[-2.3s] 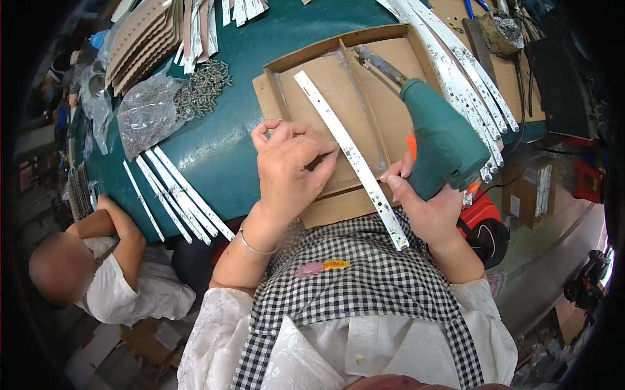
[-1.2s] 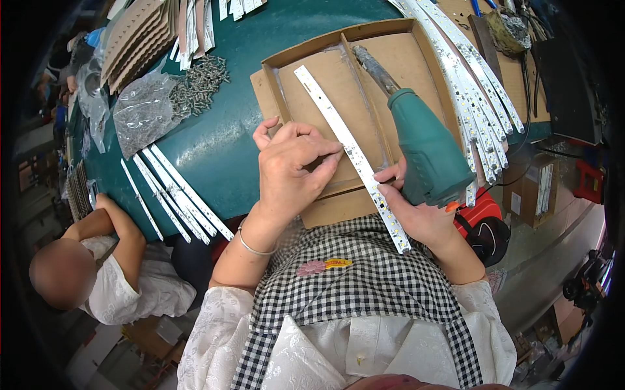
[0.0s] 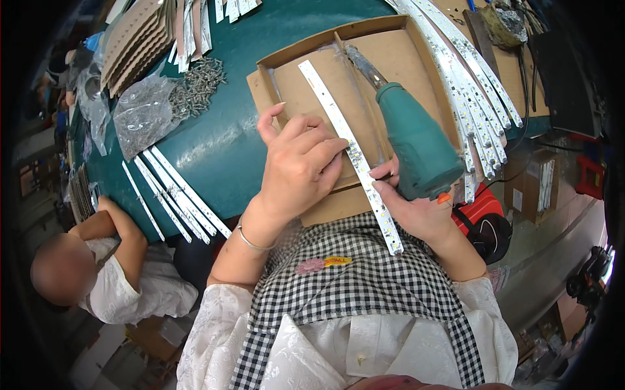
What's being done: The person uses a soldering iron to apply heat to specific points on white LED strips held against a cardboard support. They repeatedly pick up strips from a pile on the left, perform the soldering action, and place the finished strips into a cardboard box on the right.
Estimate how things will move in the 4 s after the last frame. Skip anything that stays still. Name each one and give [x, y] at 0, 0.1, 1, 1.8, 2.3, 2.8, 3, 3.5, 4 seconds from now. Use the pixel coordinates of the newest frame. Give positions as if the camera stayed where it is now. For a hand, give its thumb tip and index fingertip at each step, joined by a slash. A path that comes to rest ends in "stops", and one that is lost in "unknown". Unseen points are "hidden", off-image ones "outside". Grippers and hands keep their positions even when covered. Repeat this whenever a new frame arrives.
green soldering gun: [412, 133] [415, 133] [477, 173] [474, 185] [484, 181] [477, 179] [476, 179] [516, 168] [565, 199]
right hand: [376, 183]/[384, 160] [377, 184]/[384, 163] [445, 227]/[462, 168] [446, 233]/[459, 187] [456, 240]/[463, 189] [452, 233]/[464, 181] [451, 233]/[460, 185] [483, 228]/[486, 171] [514, 244]/[539, 182]

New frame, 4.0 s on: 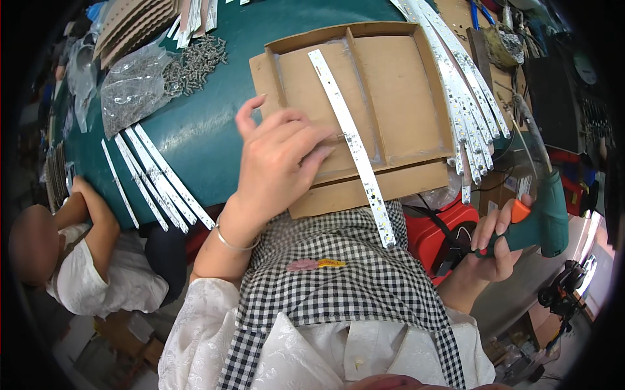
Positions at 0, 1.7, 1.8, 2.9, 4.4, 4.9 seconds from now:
green soldering gun: [550, 203] [537, 192] [527, 187] [467, 150] [445, 120] [433, 119]
white LED strip: [354, 144] [170, 171] [170, 172] [172, 178] stops
white LED strip: hidden [415, 99] [406, 112] [352, 137] stops
left hand: [325, 148]/[330, 136] [185, 208]/[200, 194] [185, 209]/[200, 195] [300, 129]/[308, 106] [326, 132]/[330, 126] [328, 135]/[334, 130]
right hand: [502, 242]/[524, 188] [475, 205]/[510, 173] [463, 206]/[499, 174] [399, 189]/[428, 142] [384, 175]/[409, 126] [385, 173]/[395, 148]

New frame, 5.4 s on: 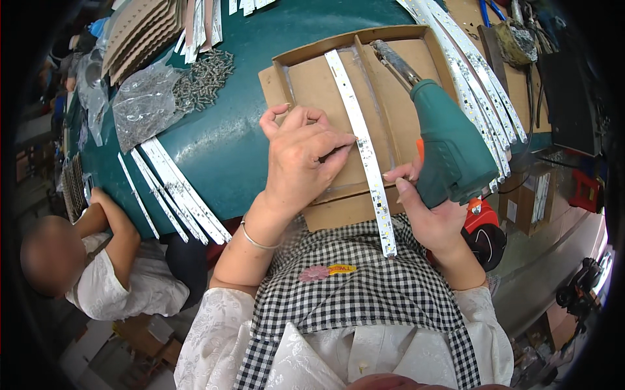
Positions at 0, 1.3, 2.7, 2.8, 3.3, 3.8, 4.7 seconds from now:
green soldering gun: [446, 128] [436, 143] [438, 147] [436, 147] [495, 187] [481, 193] [481, 189]
right hand: [398, 184]/[408, 159] [399, 191]/[422, 155] [389, 186]/[398, 163] [390, 186]/[399, 161] [454, 237]/[472, 180] [449, 247]/[462, 194] [450, 241]/[462, 192]

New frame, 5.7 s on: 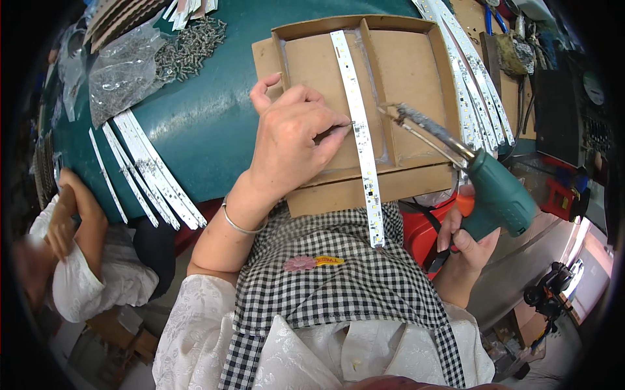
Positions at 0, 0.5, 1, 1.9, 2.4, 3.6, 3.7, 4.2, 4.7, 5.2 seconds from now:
green soldering gun: [494, 182] [560, 200] [511, 130] [548, 194] [456, 183] [493, 188] [492, 186] [486, 169] [483, 155] [424, 110]
white LED strip: [361, 135] [359, 137] [329, 135] [161, 160] [166, 163] hidden hidden hidden hidden hidden
white LED strip: hidden hidden hidden [448, 77] [361, 126] [353, 131] stops
small wire-lead component: hidden hidden hidden hidden hidden hidden hidden hidden [280, 89] [373, 161]
left hand: [339, 128]/[342, 124] [356, 205]/[378, 193] [343, 233]/[366, 213] [180, 202]/[193, 186] [231, 25]/[220, 27] [246, 21]/[243, 14] [246, 24]/[244, 17] [245, 41]/[250, 31] [267, 95]/[266, 81] [362, 167]/[366, 153]
right hand: [459, 232]/[470, 181] [507, 210]/[536, 181] [476, 149]/[506, 139] [482, 180]/[521, 166] [394, 215]/[423, 185] [431, 205]/[469, 175] [428, 204]/[467, 172] [421, 196]/[461, 159] [419, 186]/[449, 154] [378, 166]/[393, 129]

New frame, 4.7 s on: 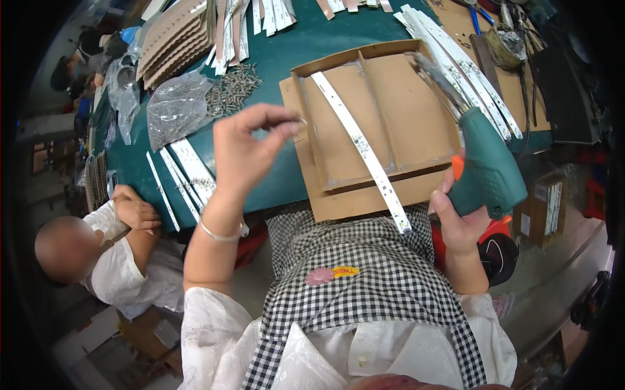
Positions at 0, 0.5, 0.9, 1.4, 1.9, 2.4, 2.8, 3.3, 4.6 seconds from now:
green soldering gun: [486, 151] [416, 120] [439, 116] [445, 113] [461, 120] [433, 139] [429, 136] [434, 137] [421, 146]
small wire-lead component: [302, 121] [378, 170] [393, 166] [400, 168] [401, 176] [392, 179] [386, 180] [348, 143] [355, 143]
left hand: [292, 126]/[290, 115] [370, 177]/[369, 163] [361, 166]/[361, 160] [378, 179]/[380, 159] [391, 181]/[389, 170] [389, 187]/[387, 179] [376, 191]/[380, 184] [339, 145]/[342, 142] [342, 148]/[348, 144]
right hand: [430, 192]/[454, 158] [384, 175]/[391, 140] [392, 169]/[401, 148] [399, 170]/[416, 121] [407, 176]/[424, 127] [402, 180]/[401, 169] [395, 178]/[397, 170] [401, 178]/[408, 152] [393, 194]/[410, 150]

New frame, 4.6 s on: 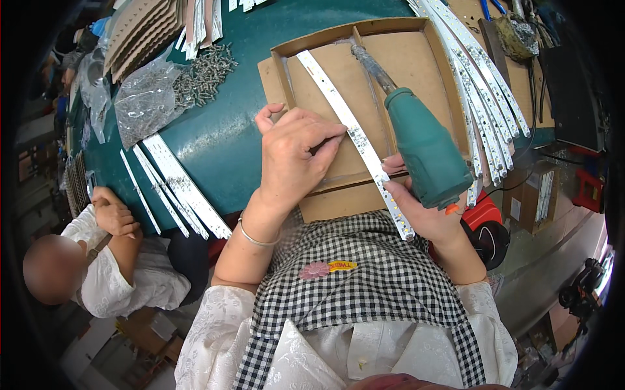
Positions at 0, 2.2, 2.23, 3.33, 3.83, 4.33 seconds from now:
green soldering gun: [422, 136] [489, 175] [488, 179] [475, 177] [478, 180] [518, 176]
right hand: [389, 188]/[409, 140] [450, 225]/[462, 170] [455, 231]/[463, 175] [450, 230]/[459, 184] [451, 230]/[462, 180] [477, 235]/[488, 173]

